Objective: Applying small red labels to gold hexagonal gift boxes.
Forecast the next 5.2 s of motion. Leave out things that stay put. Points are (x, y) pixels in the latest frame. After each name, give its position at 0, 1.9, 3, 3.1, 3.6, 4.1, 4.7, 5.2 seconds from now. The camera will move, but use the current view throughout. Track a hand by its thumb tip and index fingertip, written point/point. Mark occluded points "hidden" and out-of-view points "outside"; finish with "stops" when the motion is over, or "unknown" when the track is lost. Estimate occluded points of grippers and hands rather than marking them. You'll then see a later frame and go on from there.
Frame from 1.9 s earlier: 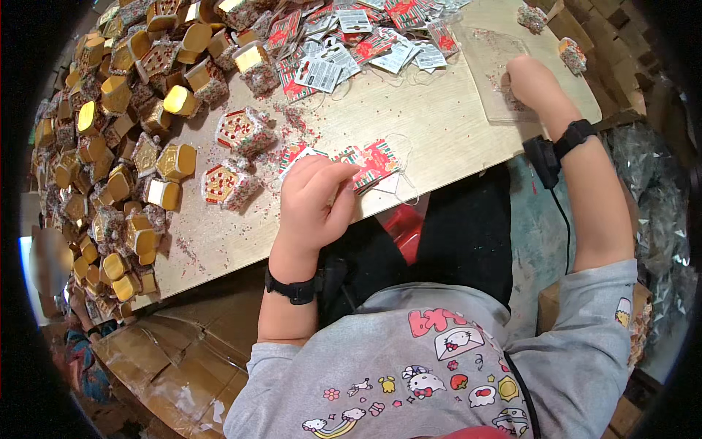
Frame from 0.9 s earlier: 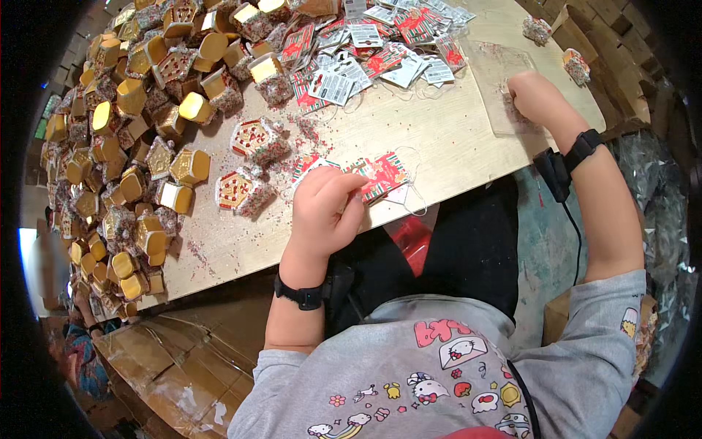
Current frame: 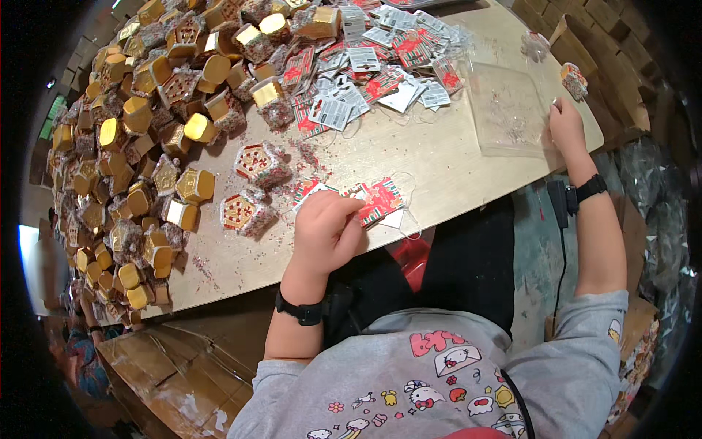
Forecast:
left hand: (354, 215)/(358, 206) (354, 216)/(358, 206) (347, 204)/(351, 186) (349, 204)/(355, 184) (351, 213)/(353, 186) (363, 212)/(364, 196) (358, 221)/(355, 214) (364, 223)/(366, 202)
right hand: (549, 105)/(552, 108) (532, 120)/(524, 115) (373, 201)/(374, 194) (373, 203)/(374, 198) (377, 203)/(380, 198) (375, 209)/(377, 203) (372, 205)/(366, 196) (373, 208)/(363, 206)

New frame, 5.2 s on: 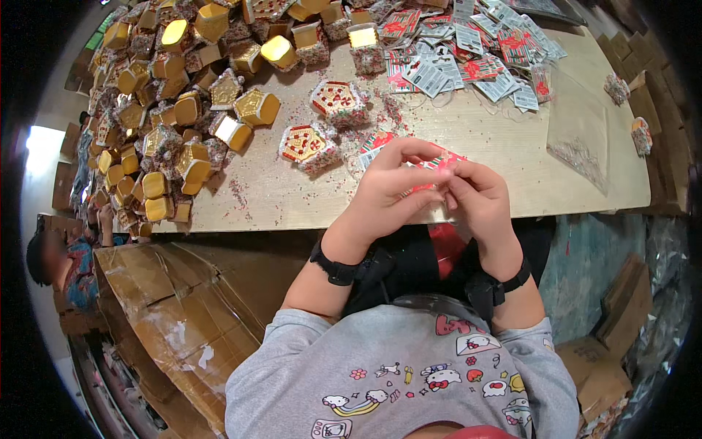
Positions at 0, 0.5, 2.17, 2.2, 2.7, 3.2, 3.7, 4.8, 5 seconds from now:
gold gingerbread house ornament: (231, 132) (231, 132) (231, 132) (231, 132) (231, 132) (238, 134) (243, 136) (360, 173) (362, 172)
red striped tag with string: (432, 176) (422, 194) (421, 202) (422, 201) (425, 201) (410, 191) (408, 193) stops
left hand: (436, 194)/(448, 174) (438, 195)/(428, 185) (433, 183)/(417, 182) (433, 183)/(417, 182) (438, 188)/(425, 183) (247, 108)/(221, 96) (235, 136)/(223, 131) (307, 174)/(347, 146) (310, 177)/(345, 148)
right hand: (446, 182)/(438, 177) (436, 195)/(424, 191) (431, 191)/(421, 186) (431, 191)/(421, 186) (435, 185)/(428, 184) (431, 191)/(427, 185) (426, 195)/(423, 190) stops

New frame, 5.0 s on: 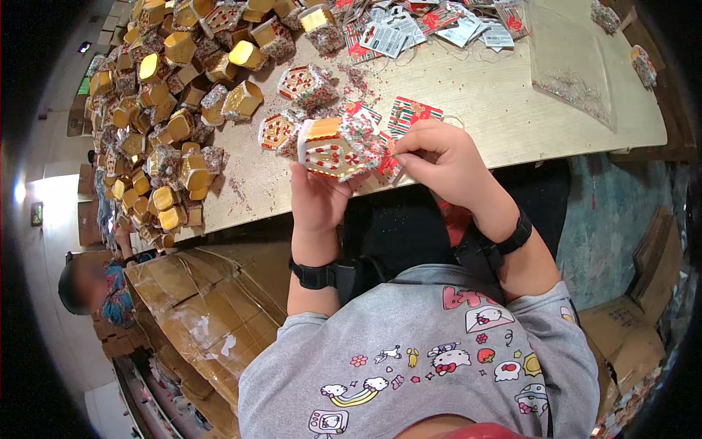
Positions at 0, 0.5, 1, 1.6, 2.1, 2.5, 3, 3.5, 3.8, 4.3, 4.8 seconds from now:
gold gingerbread house ornament: (338, 147) (339, 146) (340, 144) (343, 145) (343, 145) (340, 149) (349, 154) (318, 155) (249, 140) (261, 176) (261, 176)
red striped tag with string: (386, 161) (389, 162) (391, 161) (392, 160) (393, 160) (386, 171) (387, 175) (382, 159) (326, 137) hidden hidden
red striped tag with string: (414, 115) (414, 115) (414, 115) (414, 115) (414, 115) (414, 115) (414, 115) (414, 115) (414, 115) (376, 131) (377, 125)
left hand: (284, 161)/(320, 127) (283, 157)/(322, 127) (285, 150)/(327, 125) (287, 149)/(328, 126) (287, 149)/(330, 127) (280, 149)/(326, 126) (291, 154)/(337, 129) (258, 166)/(291, 134) (227, 151)/(215, 139) (373, 150)/(367, 108) (368, 139)/(362, 105)
right hand: (403, 159)/(398, 154) (404, 156)/(399, 150) (406, 153)/(400, 147) (408, 152)/(404, 145) (407, 158)/(402, 147) (403, 174)/(390, 160) (403, 180)/(400, 169) (411, 158)/(409, 146) (444, 121)/(430, 114) (460, 112)/(442, 100) (453, 115)/(438, 103)

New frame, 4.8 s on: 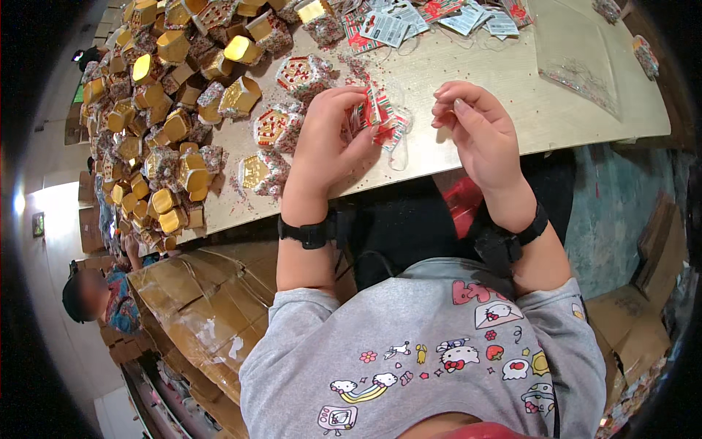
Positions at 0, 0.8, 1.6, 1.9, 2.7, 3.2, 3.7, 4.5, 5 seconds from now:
red striped tag with string: (381, 116) (384, 117) (387, 117) (384, 117) (388, 118) (381, 118) (377, 118) (379, 125) (381, 130)
left hand: (371, 131)/(364, 96) (365, 131)/(355, 90) (368, 131)/(355, 92) (369, 133)/(356, 93) (375, 133)/(362, 93) (367, 133)/(353, 88) (379, 135)/(377, 96) (385, 134)/(380, 112) (386, 137)/(381, 127)
right hand: (460, 104)/(444, 92) (479, 105)/(474, 96) (589, 65)/(588, 62) (598, 61)/(598, 58) (594, 59)/(586, 49) (445, 95)/(436, 87) (412, 116)/(405, 108) (414, 121)/(409, 109) (408, 126)/(402, 116)

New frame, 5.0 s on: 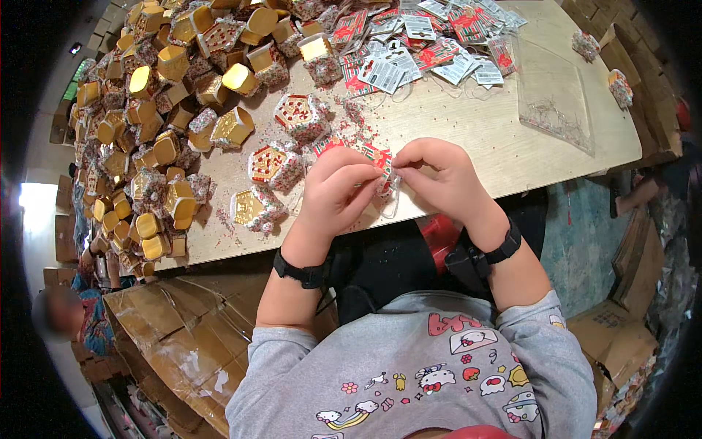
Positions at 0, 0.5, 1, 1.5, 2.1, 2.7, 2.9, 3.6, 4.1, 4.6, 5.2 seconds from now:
gold gingerbread house ornament: (148, 188) (148, 188) (148, 188) (148, 188) (148, 188) (148, 167) (146, 171) (334, 143) (354, 149) stops
red striped tag with string: (378, 176) (391, 168) (387, 166) (397, 186) (397, 178) (387, 176) (386, 176) (386, 166) (392, 177) stops
left hand: (380, 181)/(377, 172) (394, 173)/(393, 166) (415, 179)/(422, 166) (405, 160)/(401, 154) (389, 164)/(380, 159) (169, 177)/(139, 162) (164, 177)/(137, 163) (357, 160)/(310, 123) (377, 166)/(327, 127) (370, 171)/(332, 132) (372, 169)/(329, 136)
right hand: (401, 171)/(396, 162) (411, 160)/(403, 154) (415, 162)/(399, 160) (410, 166)/(398, 164) (424, 149)/(414, 151) (418, 152)/(412, 152) (416, 154)/(409, 157) (413, 154)/(404, 152) (403, 167)/(396, 161) (406, 163)/(398, 158) (408, 160)/(401, 156)

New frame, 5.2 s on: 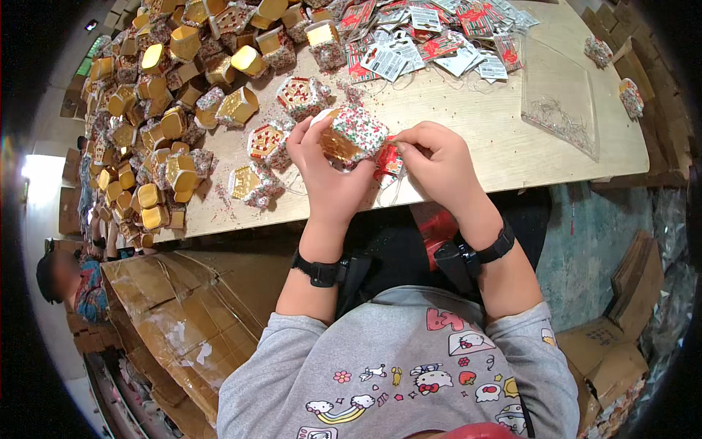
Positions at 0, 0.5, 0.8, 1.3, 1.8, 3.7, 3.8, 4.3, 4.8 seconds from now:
gold gingerbread house ornament: (351, 134) (355, 132) (353, 134) (354, 132) (351, 132) (239, 130) stops
red striped tag with string: (387, 160) (389, 161) (388, 160) (387, 161) (384, 164) (301, 153) stops
left hand: (368, 153)/(327, 117) (366, 156)/(332, 115) (364, 155)/(331, 117) (363, 154)/(332, 115) (362, 153)/(325, 115) (378, 166)/(372, 158) (377, 162)/(372, 157) (384, 164)/(374, 163) (395, 167)/(388, 167)
right hand: (404, 147)/(397, 142) (402, 148)/(396, 144) (401, 146)/(396, 141) (402, 147)/(396, 142) (397, 153)/(389, 142) (403, 143)/(401, 141) (402, 144)/(401, 141) (555, 97)/(549, 84) (565, 103)/(566, 101)

